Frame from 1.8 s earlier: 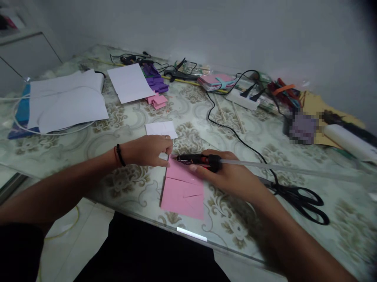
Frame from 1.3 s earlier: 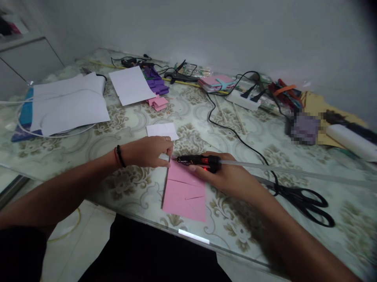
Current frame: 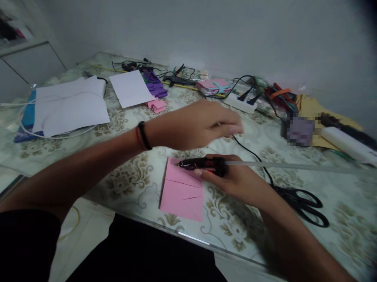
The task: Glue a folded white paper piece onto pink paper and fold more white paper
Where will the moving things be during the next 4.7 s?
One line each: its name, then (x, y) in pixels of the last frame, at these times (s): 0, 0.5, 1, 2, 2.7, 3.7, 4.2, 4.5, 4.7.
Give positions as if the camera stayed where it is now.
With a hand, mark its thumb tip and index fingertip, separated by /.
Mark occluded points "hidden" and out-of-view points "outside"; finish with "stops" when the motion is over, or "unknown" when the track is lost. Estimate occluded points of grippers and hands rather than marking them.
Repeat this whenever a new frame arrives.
black hot glue gun: (205, 164) (199, 162) (198, 161) (198, 169) (202, 173) (218, 173) (229, 173) (232, 172) (235, 171)
left hand: (233, 132)/(225, 145) (169, 135)/(171, 138) (167, 156)/(165, 153) (168, 160)/(163, 154) stops
right hand: (192, 169)/(192, 169) (186, 165)/(188, 166) (186, 164)/(195, 169) (187, 174)/(194, 177) (189, 181)/(190, 179) (206, 182)/(207, 183) (217, 183)/(227, 184) unknown

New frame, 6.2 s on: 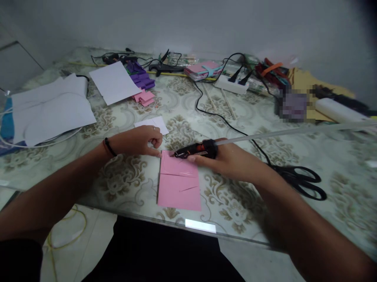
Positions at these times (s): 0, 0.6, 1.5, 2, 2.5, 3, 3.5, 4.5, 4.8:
black hot glue gun: (200, 149) (214, 153) (217, 149) (219, 147) (219, 148) (210, 153) (196, 163) (217, 150) (216, 150)
right hand: (186, 158)/(192, 162) (200, 163)/(197, 162) unknown

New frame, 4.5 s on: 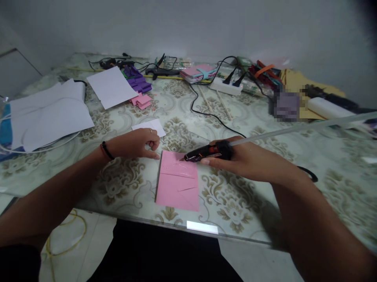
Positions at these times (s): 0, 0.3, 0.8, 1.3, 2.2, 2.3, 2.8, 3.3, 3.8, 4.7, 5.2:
black hot glue gun: (212, 151) (212, 151) (217, 148) (218, 148) (223, 147) (227, 147) (229, 149) (243, 140) (246, 126) (251, 123) (259, 119)
small folded white paper: (150, 125) (150, 125) (150, 125) (150, 125) (150, 125) (150, 125) (150, 125) (150, 125) (151, 130) (152, 127) (159, 135)
left hand: (159, 157)/(152, 152) (159, 157)/(153, 151) (159, 157)/(152, 151) (159, 157)/(152, 151) (159, 157)/(152, 151) (159, 157)/(152, 151) (159, 157)/(151, 151) (159, 149)/(153, 146) (151, 143)/(150, 125) (150, 137)/(154, 120) (153, 131)/(154, 121)
right hand: (199, 162)/(196, 161) (198, 161)/(196, 160) (202, 160)/(202, 158) (202, 160)/(205, 161) (206, 160)/(219, 166) (208, 159)/(231, 166) (212, 163)/(233, 169) (221, 153)/(240, 161) (234, 138)/(245, 136) (224, 131)/(221, 127) (208, 153)/(207, 157)

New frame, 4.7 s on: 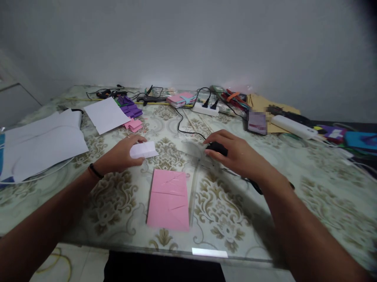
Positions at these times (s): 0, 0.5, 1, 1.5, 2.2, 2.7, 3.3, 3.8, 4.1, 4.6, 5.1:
small folded white paper: (144, 150) (151, 156) (160, 157) (172, 171) (182, 159) (179, 165) (164, 169) (164, 174) (167, 169) (165, 172) (165, 175)
left hand: (143, 158)/(146, 143) (145, 153)/(146, 143) (153, 154)/(148, 150) (170, 162)/(169, 153) (165, 160)/(167, 140) (166, 158)/(167, 147) (160, 159)/(163, 154) (159, 165)/(158, 162) (158, 160)/(156, 157) (159, 162)/(159, 158) (158, 170)/(159, 163)
right hand: (206, 150)/(204, 147) (196, 171)/(196, 174) (192, 165)/(192, 165) (177, 186)/(170, 159) (185, 167)/(185, 148) (178, 183)/(177, 150) (174, 181)/(167, 164) (174, 183)/(166, 161) (174, 186)/(171, 156) (174, 188)/(167, 166) (175, 191)/(167, 170)

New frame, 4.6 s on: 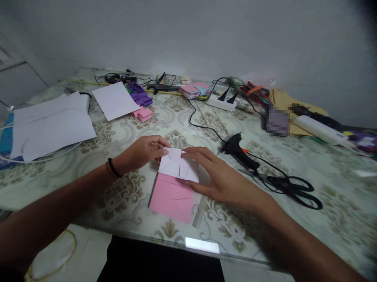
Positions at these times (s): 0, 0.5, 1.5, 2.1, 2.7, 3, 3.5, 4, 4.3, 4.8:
small folded white paper: (179, 164) (178, 168) (182, 166) (195, 161) (204, 147) (195, 156) (179, 168) (177, 170) stops
left hand: (170, 154)/(169, 150) (168, 162)/(168, 155) (172, 157)/(172, 151) (183, 174)/(178, 176) (160, 147)/(152, 150) (165, 185)/(166, 156) (160, 181)/(168, 149) (164, 167)/(171, 150) (165, 169)/(170, 151) (171, 186)/(180, 148)
right hand: (184, 182)/(179, 159) (184, 185)/(177, 163) (185, 182)/(183, 151) (199, 151)/(200, 148) (211, 140)/(214, 137) (201, 149)/(201, 143) (181, 159)/(179, 155) (178, 160)/(176, 158) stops

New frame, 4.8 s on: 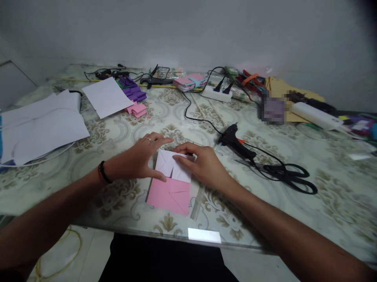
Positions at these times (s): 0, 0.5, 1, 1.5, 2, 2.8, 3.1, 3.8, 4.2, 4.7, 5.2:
folded pink paper: (170, 192) (170, 192) (170, 191) (168, 198) (182, 174) (175, 183) (173, 184) (173, 183) (179, 163) (179, 169) (172, 190)
small folded white paper: (174, 166) (172, 167) (172, 168) (175, 173) (181, 159) (179, 163) (178, 164) (177, 165) (179, 169) (179, 174) (173, 171)
left hand: (168, 181)/(175, 142) (166, 185)/(173, 154) (167, 174)/(168, 156) (165, 177)/(172, 151) (173, 157)/(166, 164) (170, 158)/(161, 169) (171, 158)/(158, 170) (170, 160)/(160, 170) (179, 169)/(181, 169) (181, 173)/(179, 177) (175, 164)/(168, 169)
right hand: (176, 157)/(173, 154) (175, 158)/(173, 155) (177, 172)/(176, 155) (178, 179)/(177, 161) (192, 154)/(194, 159) (190, 156)/(194, 166) (190, 157)/(193, 166) (190, 159)/(189, 164) (183, 167)/(184, 168) (184, 170)/(183, 176) (186, 161)/(187, 163)

